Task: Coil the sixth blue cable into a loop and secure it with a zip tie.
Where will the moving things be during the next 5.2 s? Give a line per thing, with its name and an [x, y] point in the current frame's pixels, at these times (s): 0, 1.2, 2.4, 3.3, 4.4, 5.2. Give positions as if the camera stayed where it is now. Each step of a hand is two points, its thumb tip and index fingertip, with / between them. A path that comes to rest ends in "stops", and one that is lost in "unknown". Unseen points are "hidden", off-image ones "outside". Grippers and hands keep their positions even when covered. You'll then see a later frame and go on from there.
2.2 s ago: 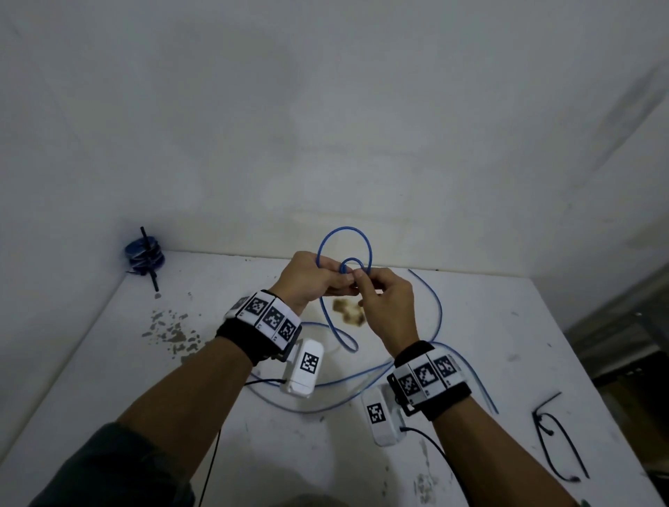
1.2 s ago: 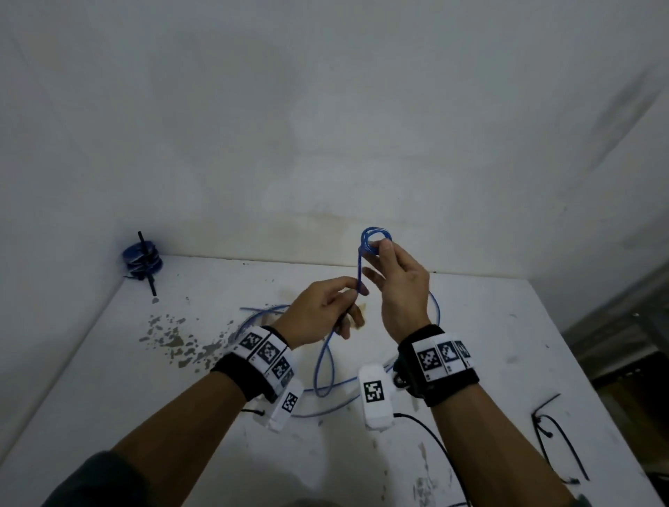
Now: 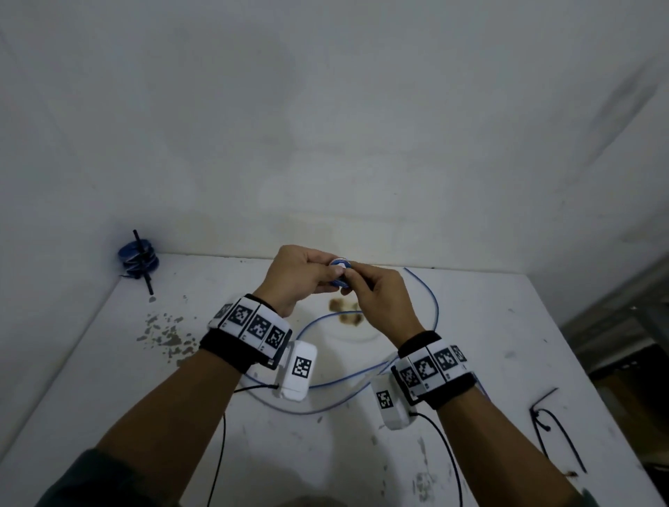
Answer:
blue cable: [341, 270] [337, 288] [334, 301] [347, 276] [338, 274] [349, 251]
left hand: [339, 269]/[342, 263] [330, 284]/[339, 288] [341, 279]/[345, 275] [342, 277]/[343, 271] [339, 272]/[336, 261] [344, 254]/[346, 250]
right hand: [347, 270]/[336, 265] [352, 281]/[343, 301] [341, 281]/[337, 284] [357, 270]/[347, 276] [359, 258]/[357, 270] [358, 234]/[352, 252]

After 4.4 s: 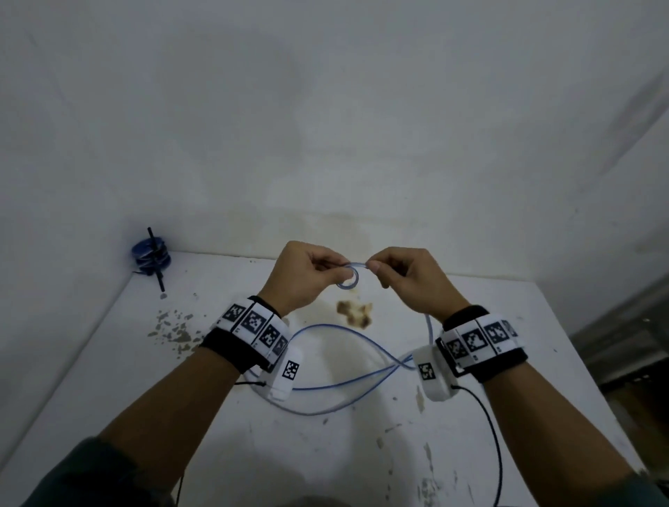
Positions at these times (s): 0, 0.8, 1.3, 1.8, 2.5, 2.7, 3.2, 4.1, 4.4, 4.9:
blue cable: [350, 275] [361, 253] [359, 268] [365, 255] [359, 264] [365, 246] [366, 268] [370, 262] [374, 238] [367, 233]
left hand: [350, 273]/[348, 263] [356, 256]/[359, 251] [353, 263]/[356, 261] [360, 266]/[359, 262] [353, 261]/[360, 253] [360, 248]/[365, 239] [357, 254]/[360, 250] [366, 255]/[367, 263] [368, 240]/[376, 244] [355, 230]/[361, 232]
right hand: [371, 261]/[369, 272] [371, 236]/[365, 254] [365, 256]/[357, 266] [376, 243]/[370, 260] [363, 255]/[363, 269] [380, 238]/[366, 248] [372, 243]/[369, 262] [374, 238]/[382, 269] [391, 227]/[377, 248] [381, 237]/[378, 266]

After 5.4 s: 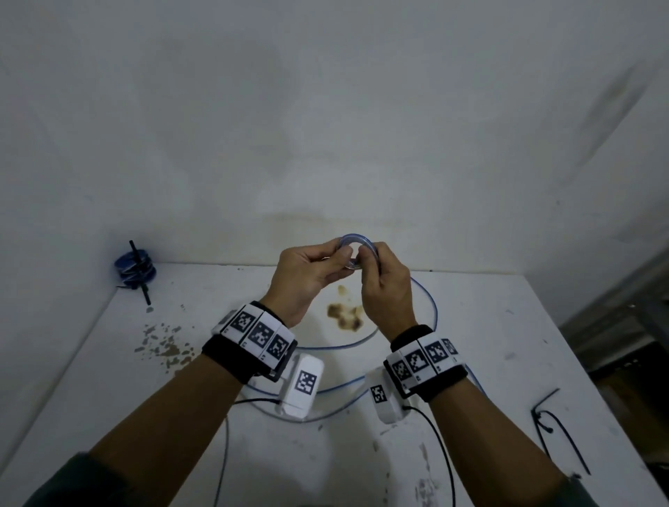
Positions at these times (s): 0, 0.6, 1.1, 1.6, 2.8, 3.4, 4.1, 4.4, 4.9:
blue cable: [356, 249] [349, 268] [366, 239] [350, 260] [342, 258] [342, 270] [355, 250] [346, 268] [346, 253]
left hand: [348, 252]/[353, 247] [341, 272]/[343, 266] [355, 243]/[359, 234] [338, 257]/[341, 248] [331, 263]/[335, 254] [337, 267]/[342, 263] [346, 246]/[348, 237] [336, 271]/[341, 260] [334, 254]/[342, 249]
right hand: [365, 250]/[362, 263] [373, 252]/[369, 258] [383, 236]/[366, 246] [354, 240]/[359, 265] [345, 264]/[342, 260] [349, 269]/[345, 266] [361, 249]/[356, 245] [346, 262]/[347, 267] [352, 241]/[343, 241]

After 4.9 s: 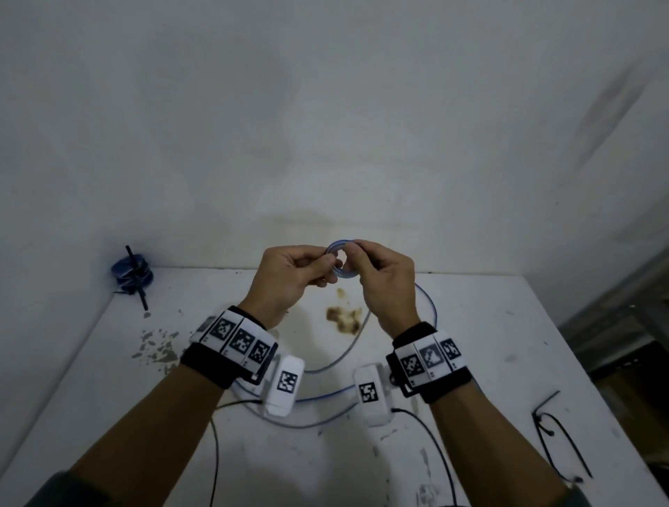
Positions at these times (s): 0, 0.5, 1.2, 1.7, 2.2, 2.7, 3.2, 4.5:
blue cable: [343, 258] [340, 267] [345, 249] [347, 267] [338, 251] [345, 249] [337, 243] [335, 272]
left hand: [332, 260]/[339, 254] [331, 265]/[333, 255] [337, 251]/[342, 244] [338, 254]/[344, 249] [332, 236]/[340, 237] [328, 245]/[334, 247] [324, 229]/[331, 235] [333, 250]/[339, 248]
right hand: [349, 246]/[340, 247] [344, 247]/[335, 253] [357, 232]/[344, 235] [351, 240]/[340, 247] [350, 235]/[339, 235] [351, 242]/[343, 256] [357, 236]/[343, 252] [350, 245]/[349, 261]

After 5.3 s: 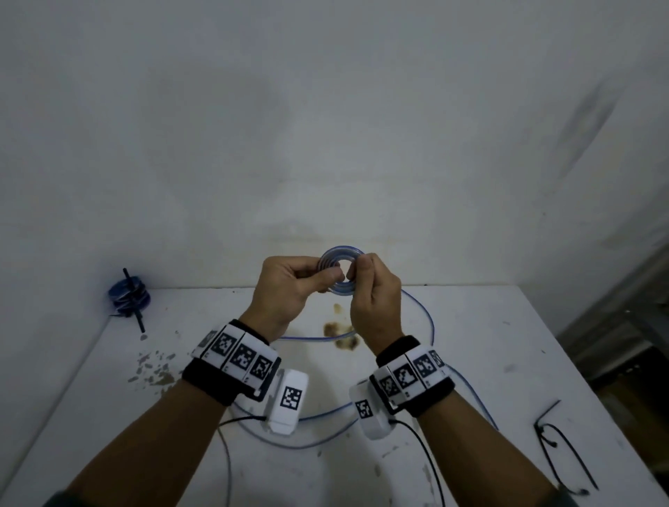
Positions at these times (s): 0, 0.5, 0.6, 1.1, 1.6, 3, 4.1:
left hand: [337, 271]/[338, 265] [339, 255]/[345, 251] [340, 262]/[345, 256] [335, 260]/[342, 260] [335, 269]/[342, 269] [334, 277]/[341, 276] [330, 248]/[336, 245]
right hand: [361, 256]/[349, 278] [367, 253]/[357, 275] [367, 253]/[359, 273] [357, 259]/[354, 272] [365, 252]/[358, 274] [356, 249]/[352, 267] [351, 245]/[346, 259]

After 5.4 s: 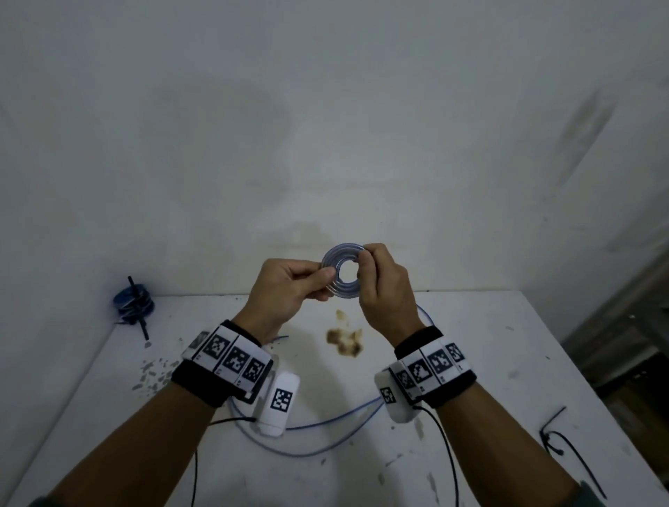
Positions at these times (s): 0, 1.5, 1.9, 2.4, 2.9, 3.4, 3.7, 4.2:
blue cable: [345, 270] [337, 287] [338, 293] [335, 278] [341, 285] [329, 291] [337, 293] [337, 300]
left hand: [329, 272]/[334, 274] [342, 277]/[344, 285] [343, 275]/[346, 284] [330, 264]/[336, 273] [343, 271]/[348, 270] [317, 289]/[323, 289] [323, 294]/[329, 299] [324, 278]/[335, 279]
right hand: [363, 252]/[355, 261] [372, 257]/[366, 276] [380, 278]/[371, 296] [363, 271]/[353, 284] [372, 281]/[362, 307] [338, 277]/[348, 297] [344, 276]/[355, 300] [344, 271]/[343, 302]

